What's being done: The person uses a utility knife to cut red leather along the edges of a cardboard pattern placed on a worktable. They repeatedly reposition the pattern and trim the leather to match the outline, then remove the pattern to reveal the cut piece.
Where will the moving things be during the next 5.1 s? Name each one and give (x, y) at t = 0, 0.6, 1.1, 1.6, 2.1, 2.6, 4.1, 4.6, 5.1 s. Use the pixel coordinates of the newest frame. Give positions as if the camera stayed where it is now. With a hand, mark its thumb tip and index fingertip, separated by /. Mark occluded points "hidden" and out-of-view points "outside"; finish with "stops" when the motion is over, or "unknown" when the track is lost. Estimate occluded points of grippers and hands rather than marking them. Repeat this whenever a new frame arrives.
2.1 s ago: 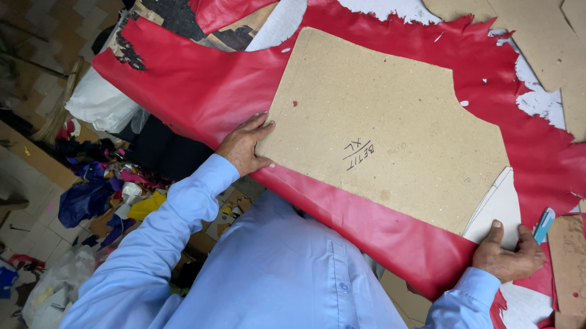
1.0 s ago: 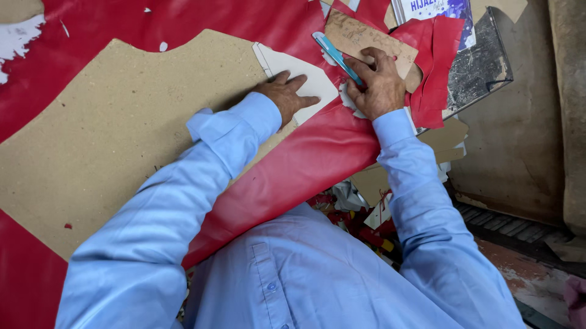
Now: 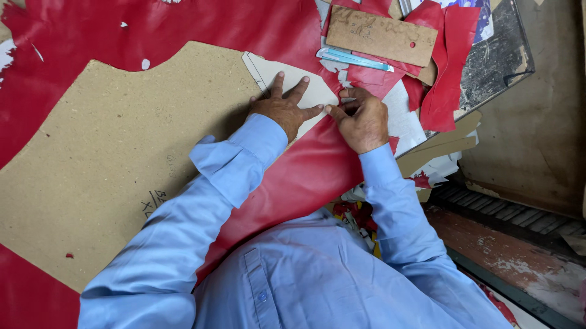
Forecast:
large tan cardboard pattern: (136, 154) (136, 154) (136, 154) (136, 154) (129, 157) (135, 156) (97, 171) (82, 174) (82, 174)
large red leather hide: (266, 196) (261, 199) (267, 200) (218, 224) (218, 224) (218, 224) (218, 224) (200, 238) (184, 253)
left hand: (285, 125)/(323, 108) (292, 124)/(329, 100) (286, 125)/(323, 106) (240, 166)/(236, 148) (140, 279)/(68, 277) (118, 283)/(55, 278) outside outside outside
right hand: (330, 106)/(344, 94) (335, 92)/(340, 100) (340, 90)/(347, 89) (316, 116)/(325, 99) (314, 113)/(323, 95) (315, 113)/(324, 94) (196, 132)/(200, 113) (204, 135)/(203, 116) (214, 129)/(215, 109)

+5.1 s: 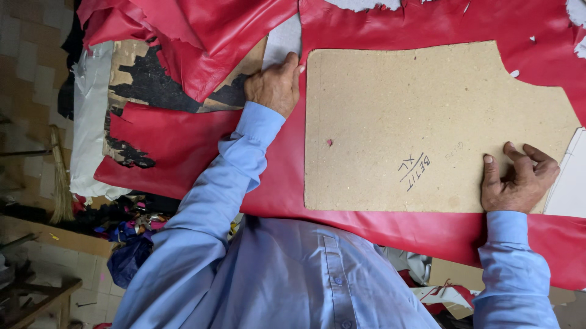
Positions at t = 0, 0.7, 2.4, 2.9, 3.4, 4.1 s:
light blue utility knife: hidden hidden outside outside outside (585, 225)
large red leather hide: (380, 226) (402, 229) stops
left hand: (302, 66)/(294, 60) (291, 48)/(309, 76) (325, 100)/(329, 89) (549, 204)/(570, 190) (537, 204)/(556, 187) (538, 204)/(557, 185)
right hand: (490, 168)/(507, 157) (492, 168)/(505, 159) outside outside outside (584, 219)/(578, 208)

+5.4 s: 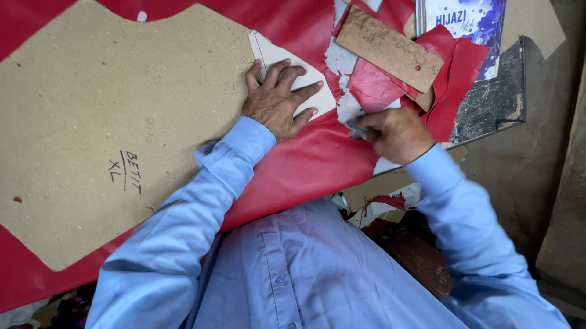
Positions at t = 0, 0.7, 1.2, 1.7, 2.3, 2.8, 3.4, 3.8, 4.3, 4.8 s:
light blue utility knife: (359, 129) (369, 44) (226, 19) (206, 14) (206, 15) (236, 30) (265, 46) (281, 57) (299, 68) (323, 84)
left hand: (311, 112)/(316, 86) (297, 106)/(281, 66) (277, 93)/(215, 27) (263, 89)/(200, 26) (268, 89)/(202, 26) stops
right hand: (366, 125)/(350, 109) (358, 57)/(360, 34) (238, 25)/(221, 4) (221, 23)/(201, 2) (219, 19)/(202, 1) (241, 31)/(221, 21) (272, 52)/(256, 43) (288, 62)/(271, 52) (305, 73)/(290, 61) (324, 86)/(315, 78)

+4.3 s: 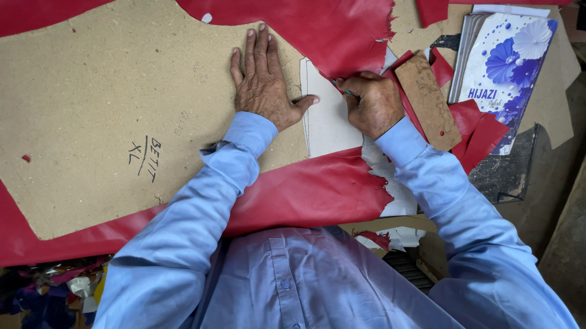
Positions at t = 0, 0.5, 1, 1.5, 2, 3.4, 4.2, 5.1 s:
light blue utility knife: (345, 90) (364, 109) (383, 126) (365, 128) (364, 130) outside outside (220, 17)
right hand: (349, 96)/(338, 82) (365, 111)/(357, 102) (390, 129)/(380, 118) (362, 134)/(369, 116) (361, 131)/(365, 115) (316, 7)/outside outside (230, 24)/(214, 12)

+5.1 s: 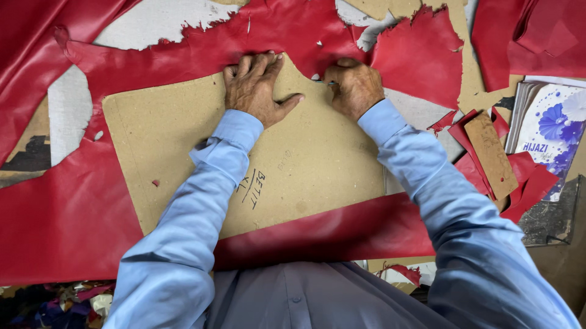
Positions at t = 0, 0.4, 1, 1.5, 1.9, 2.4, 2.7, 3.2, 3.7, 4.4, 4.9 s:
light blue utility knife: (331, 83) (348, 81) (371, 79) (366, 81) (342, 84) (374, 108) (340, 160) (351, 151) (254, 213) (185, 267) (191, 269)
left hand: (300, 100)/(279, 55) (299, 100)/(277, 55) (300, 101)/(278, 58) (297, 100)/(276, 58) (297, 100)/(275, 58) (293, 98)/(272, 59) (324, 143)/(318, 136) outside (130, 239)/(131, 218) (173, 214)/(199, 162) (182, 181)/(214, 155)
right hand: (338, 88)/(329, 80) (357, 85)/(349, 79) (383, 81)/(373, 75) (368, 77)/(359, 71) (351, 87)/(344, 83) (373, 115)/(371, 98) (330, 173)/(339, 146) (339, 168)/(352, 139) (262, 224)/(250, 208) (179, 271)/(158, 269) (186, 279)/(156, 273)

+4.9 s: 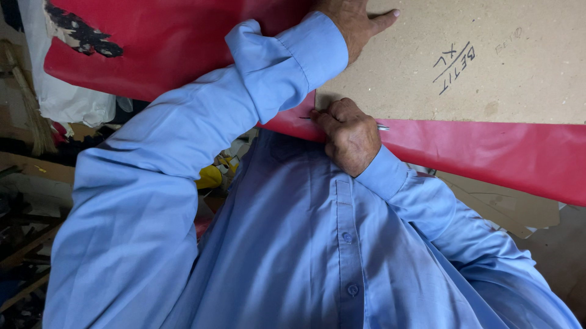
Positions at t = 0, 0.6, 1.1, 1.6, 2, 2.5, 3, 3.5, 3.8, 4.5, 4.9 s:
large tan cardboard pattern: (476, 37) (476, 37) (476, 37) (476, 37) (476, 37) (476, 37) (476, 37) (476, 37) (476, 37) (476, 37) (452, 18)
light blue utility knife: (348, 122) (398, 128) (512, 138) outside outside (563, 87) outside outside outside outside outside
left hand: (344, 33)/(397, 9) (340, 36)/(378, 26) (298, 77)/(351, 38) (254, 83)/(304, 35) (290, 75)/(340, 37) (316, 58)/(343, 11) outside outside outside outside (321, 98)/(306, 70)
right hand: (334, 133)/(312, 113) (381, 141)/(370, 116) (489, 150)/(484, 128) outside outside (563, 74)/(569, 53) outside outside outside outside outside

